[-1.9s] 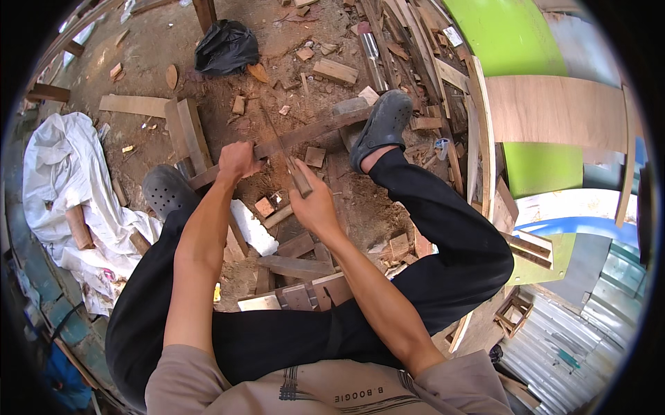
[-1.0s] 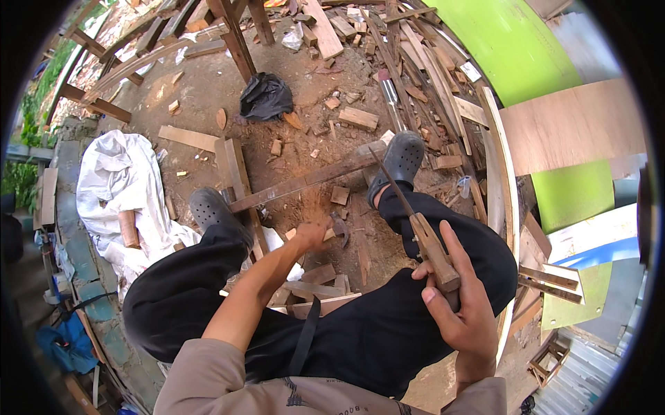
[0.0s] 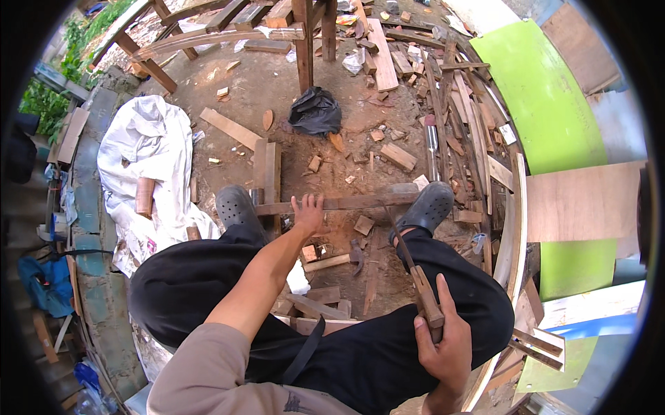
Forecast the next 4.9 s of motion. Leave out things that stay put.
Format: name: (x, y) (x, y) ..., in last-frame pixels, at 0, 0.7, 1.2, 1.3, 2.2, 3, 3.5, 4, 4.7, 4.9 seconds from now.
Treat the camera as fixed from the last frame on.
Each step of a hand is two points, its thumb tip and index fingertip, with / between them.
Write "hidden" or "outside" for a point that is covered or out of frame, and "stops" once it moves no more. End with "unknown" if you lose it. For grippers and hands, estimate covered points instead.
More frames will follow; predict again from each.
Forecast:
hand saw with wooden handle: (414, 270) (393, 268) (387, 266) (394, 266) (344, 239) (345, 243) (342, 235) (347, 242) (339, 225) (343, 246)
long dark wooden plank: (338, 202) (330, 184) (324, 188) (331, 193) (307, 193) (312, 187) (308, 185) (311, 185) (319, 184) (320, 184)
left hand: (330, 231)/(319, 195) (323, 211)/(321, 185) (319, 218)/(320, 198) (320, 222)/(321, 207) (325, 219)/(318, 208) (324, 220)/(315, 210) stops
right hand: (420, 321)/(442, 276) (402, 323)/(422, 277) (398, 320)/(419, 275) (403, 319)/(424, 276) (346, 279)/(364, 253) (346, 281)/(361, 252) (345, 270)/(355, 247) (351, 279)/(361, 254) (340, 254)/(348, 235) (342, 277)/(351, 251)

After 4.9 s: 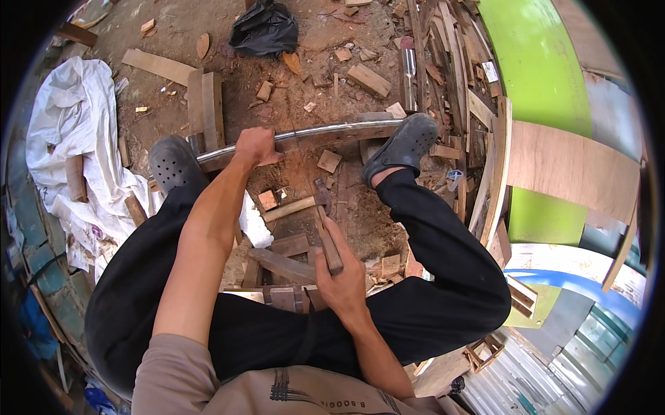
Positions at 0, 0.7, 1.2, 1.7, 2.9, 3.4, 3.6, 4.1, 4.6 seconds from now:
hand saw with wooden handle: (318, 205) (309, 160) (311, 158) (308, 154) (319, 222) (309, 162) (315, 202) (320, 225) (327, 236)
right hand: (321, 247)/(329, 212) (314, 197)/(319, 169) (312, 187)/(320, 157) (312, 195)/(317, 163) (320, 247)/(324, 212) (315, 206)/(323, 170) (321, 250)/(329, 211) (329, 276)/(333, 237) (334, 274)/(337, 237)

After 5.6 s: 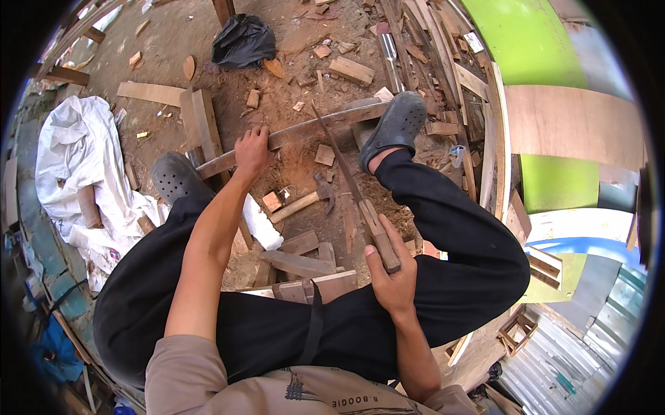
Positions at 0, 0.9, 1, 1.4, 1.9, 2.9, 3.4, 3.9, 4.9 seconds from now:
hand saw with wooden handle: (359, 201) (330, 202) (328, 203) (321, 209) (298, 162) (312, 208) (304, 194) (297, 155) (309, 203)
right hand: (370, 247)/(383, 216) (344, 247)/(352, 214) (340, 248)/(348, 215) (333, 256)/(341, 221) (305, 193)/(308, 167) (322, 239)/(319, 202) (317, 236)/(315, 200) (308, 192)/(309, 162) (322, 249)/(319, 214)

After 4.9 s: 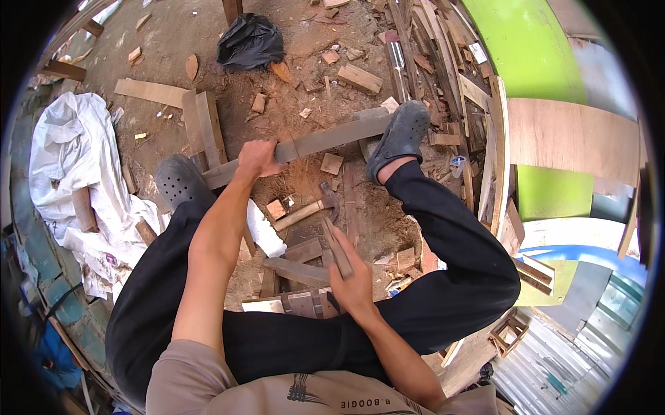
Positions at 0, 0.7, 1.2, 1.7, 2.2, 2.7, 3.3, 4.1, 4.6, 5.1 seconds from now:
hand saw with wooden handle: (324, 220) (315, 173) (319, 206) (328, 234) (320, 189) (315, 164) (333, 239) (312, 175) (329, 217) (320, 205)
long dark wooden plank: (293, 148) (301, 153) (292, 152) (292, 153) (298, 151) (306, 152) (294, 153) stops
left hand: (282, 171)/(271, 150) (295, 173)/(284, 153) (286, 169)/(275, 149) (282, 168)/(272, 149) (290, 167)/(279, 145) (293, 167)/(284, 146) (283, 169)/(271, 150) (290, 169)/(279, 147) (293, 178)/(275, 135) (292, 191)/(277, 139)
right hand: (335, 266)/(335, 231) (322, 218)/(324, 188) (331, 248)/(330, 213) (341, 272)/(339, 241) (329, 229)/(330, 197) (318, 200)/(324, 171) (340, 267)/(341, 229) (318, 209)/(321, 178) (336, 271)/(349, 233) (324, 247)/(326, 218)

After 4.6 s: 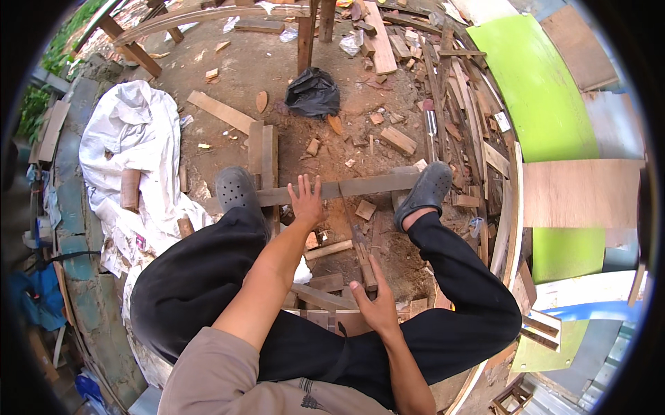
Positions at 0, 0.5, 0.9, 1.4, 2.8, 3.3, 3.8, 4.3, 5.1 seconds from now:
hand saw with wooden handle: (355, 239) (348, 231) (351, 221) (351, 225) (361, 245) (329, 217) (285, 227) (282, 229) (297, 230)
claw hammer with wooden handle: (335, 248) (335, 248) (335, 248) (335, 248) (335, 248) (335, 248) (335, 248) (333, 240) (375, 184)
left hand: (326, 215)/(316, 175) (323, 225)/(317, 178) (321, 223)/(314, 175) (323, 227)/(315, 177) (324, 217)/(312, 178) (318, 178)/(318, 190) (296, 235)/(299, 240) (293, 238)/(300, 247) (305, 236)/(301, 248)
right hand: (354, 284)/(369, 255) (346, 267)/(351, 243) (358, 247)/(364, 230) (352, 249)/(358, 236) (372, 290)/(376, 272) (336, 238)/(338, 218) (330, 248)/(333, 257) (330, 234)/(327, 239) (359, 171)/(364, 176)

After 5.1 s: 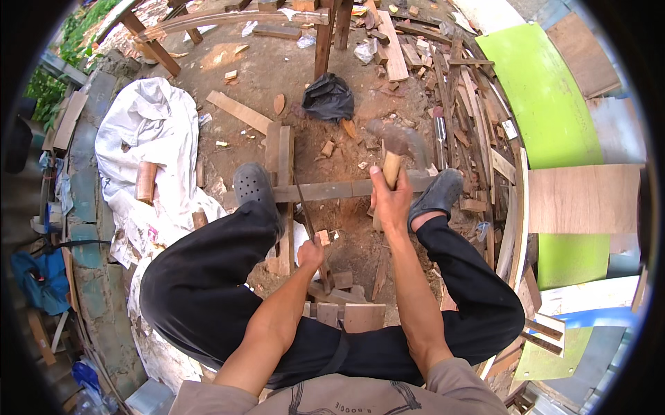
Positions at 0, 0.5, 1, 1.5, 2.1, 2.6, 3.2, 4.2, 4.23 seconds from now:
hand saw with wooden handle: (310, 228) (311, 234) (308, 234) (316, 231) (318, 227) (314, 226) (337, 222) (397, 230) (400, 227)
claw hammer with wooden handle: (392, 168) (359, 202) (443, 142) (370, 196) (366, 212) (378, 231) (372, 251) (379, 264) (379, 264)
left hand: (318, 234)/(313, 247) (317, 233)/(313, 247) (315, 234)/(310, 249) (322, 236)/(316, 250) (325, 235)/(317, 245) (321, 235)/(312, 247) (342, 234)/(330, 245) (347, 215)/(340, 183) (345, 213)/(339, 183)
right hand: (374, 168)/(378, 174) (351, 207)/(359, 217) (409, 130)/(410, 148) (361, 205)/(366, 212) (361, 223)/(367, 230) (368, 240)/(371, 248) (361, 252)/(370, 252) (404, 259)/(397, 268) (407, 259)/(400, 269)

